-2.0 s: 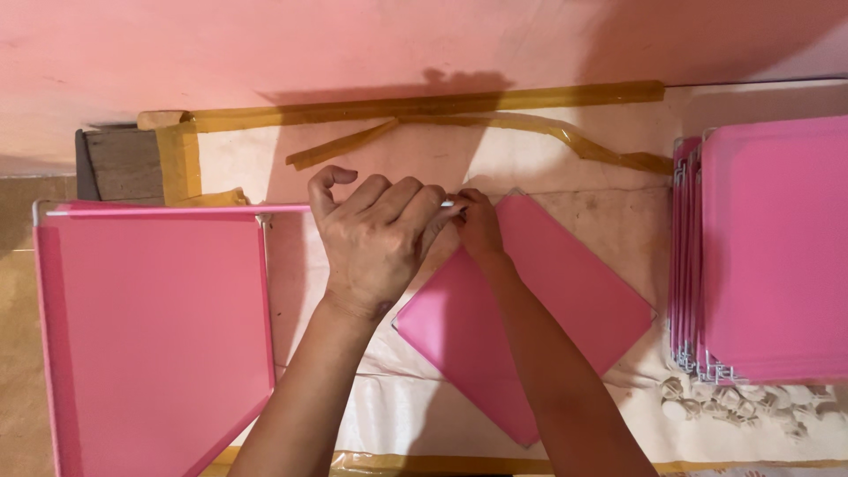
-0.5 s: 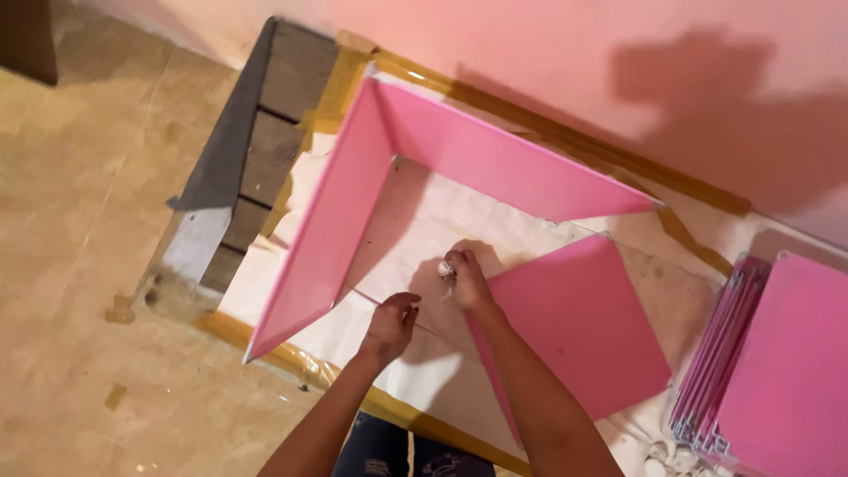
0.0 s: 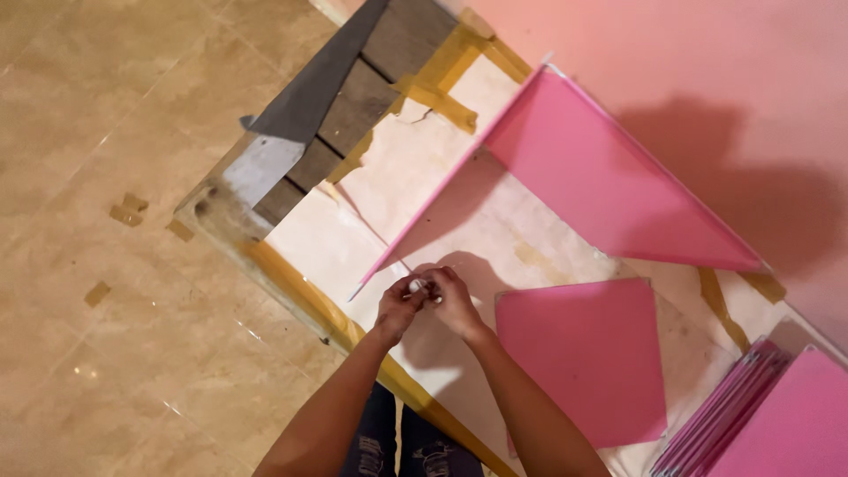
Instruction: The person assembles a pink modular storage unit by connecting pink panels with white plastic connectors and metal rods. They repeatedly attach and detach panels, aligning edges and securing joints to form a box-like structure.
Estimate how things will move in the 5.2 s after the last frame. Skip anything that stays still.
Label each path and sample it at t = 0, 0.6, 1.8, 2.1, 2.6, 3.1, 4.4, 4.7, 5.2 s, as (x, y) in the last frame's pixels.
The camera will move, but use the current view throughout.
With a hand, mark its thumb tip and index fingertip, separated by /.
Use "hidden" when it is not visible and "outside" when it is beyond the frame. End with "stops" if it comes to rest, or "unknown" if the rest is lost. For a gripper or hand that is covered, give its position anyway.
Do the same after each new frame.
pink square panel: (444, 186) (421, 175) (413, 187) (411, 188) (406, 187) (406, 189) (417, 178) (433, 172) (451, 177)
pink square panel: (612, 179) (571, 180) (566, 189) (564, 191) (557, 191) (553, 193) (543, 186) (555, 182) (591, 183)
white plastic connector: (416, 285) (363, 285) (362, 277) (362, 276) (361, 275) (362, 275) (361, 270) hidden hidden
left hand: (423, 288)/(423, 278) (378, 286)/(368, 271) (375, 279)/(368, 263) (373, 277)/(368, 264) (374, 279)/(369, 264) (373, 279)/(369, 264) (375, 281)/(364, 262) (368, 280)/(371, 269) (376, 277)/(372, 265)
right hand: (425, 296)/(421, 274) (368, 262)/(348, 237) (376, 273)/(366, 254) (380, 271)/(369, 253) (376, 269)/(366, 250) (381, 267)/(372, 249) (377, 266)/(363, 249) (375, 271)/(362, 255) (375, 268)/(367, 249)

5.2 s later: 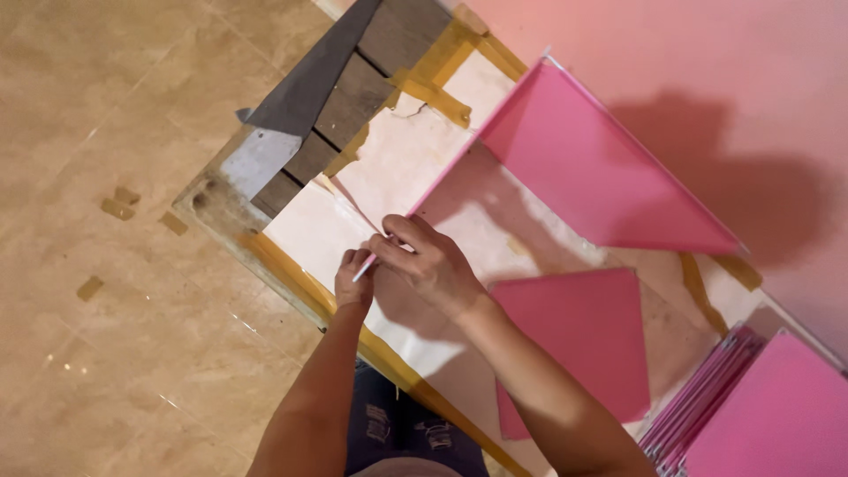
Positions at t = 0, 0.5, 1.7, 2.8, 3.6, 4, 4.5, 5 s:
pink square panel: (453, 166) (444, 161) (443, 182) (442, 206) stops
pink square panel: (596, 170) (626, 164) (621, 215) (653, 241) (653, 241) (653, 241) (631, 200) (614, 195)
pink square panel: (572, 351) (572, 351) (572, 351) (572, 351) (561, 354) (597, 381) (637, 406) (614, 373)
left hand: (374, 266)/(369, 255) (361, 251)/(358, 242) (606, 129)/(567, 131) (592, 250)/(618, 209) (484, 352)/(494, 330) (586, 328)/(604, 315) (658, 256)/(731, 248) (679, 258)/(731, 240)
right hand: (380, 259)/(372, 240) (394, 266)/(380, 238) (705, 261)/(715, 264) (613, 361)/(647, 352) (565, 412)/(575, 430) (646, 440)/(648, 425) (694, 437)/(737, 418) (671, 401)/(711, 379)

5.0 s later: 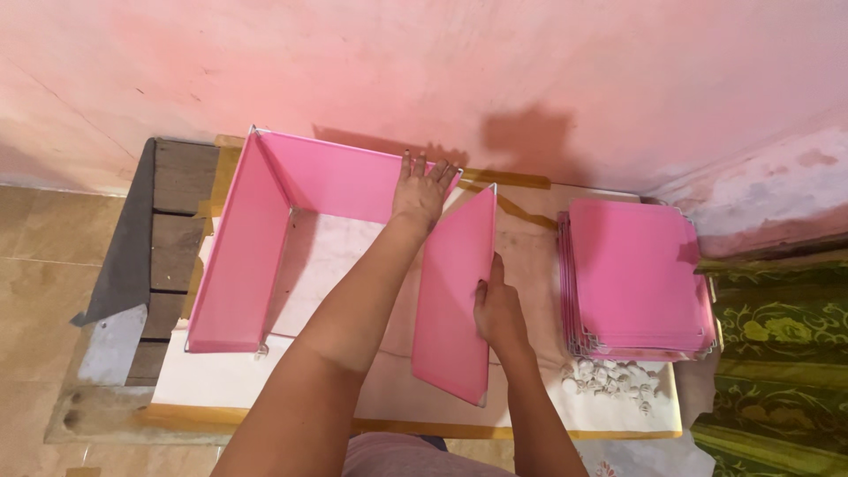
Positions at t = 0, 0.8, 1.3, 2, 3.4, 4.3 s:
pink square panel: (351, 180) (349, 180) (355, 179) (360, 183) (387, 174) (387, 174)
pink square panel: (454, 294) (450, 288) (445, 288) (439, 291) (445, 295) (377, 278)
left hand: (434, 193)/(454, 162) (437, 192)/(454, 164) (452, 184)/(457, 162) (476, 181)/(464, 178) (420, 397)/(416, 328) (403, 368)/(396, 363)
right hand: (483, 283)/(495, 252) (473, 276)/(487, 247) (462, 278)/(476, 261) (454, 275)/(464, 266) (478, 312)/(468, 313) (549, 357)/(566, 348)

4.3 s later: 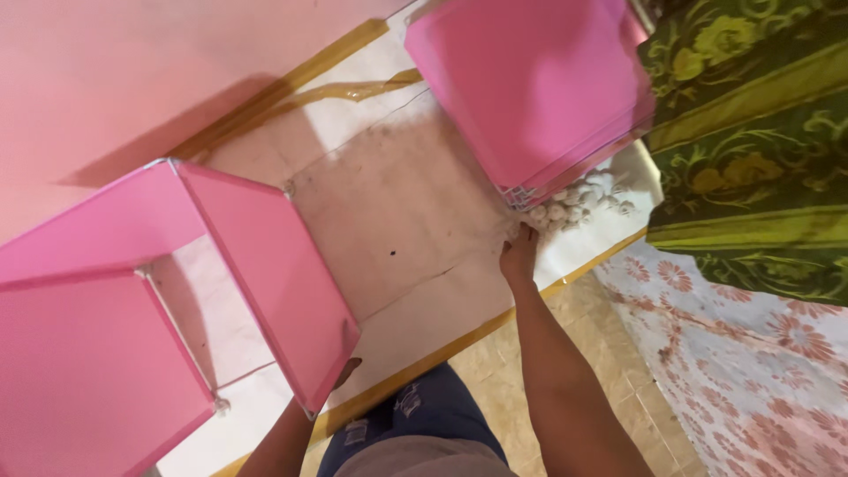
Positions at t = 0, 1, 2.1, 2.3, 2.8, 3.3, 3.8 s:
pink square panel: (272, 278) (302, 260) (298, 253) (298, 254) (292, 251) (286, 256) (281, 255)
white plastic connector: (514, 231) (380, 327) stops
left hand: (355, 339)/(353, 333) (374, 346)/(369, 330) (374, 339)/(370, 334) (374, 338)/(372, 334) (374, 339)/(369, 337) (378, 341)/(373, 337) (369, 342)/(364, 337)
right hand: (505, 240)/(519, 221) (385, 335)/(379, 320) stops

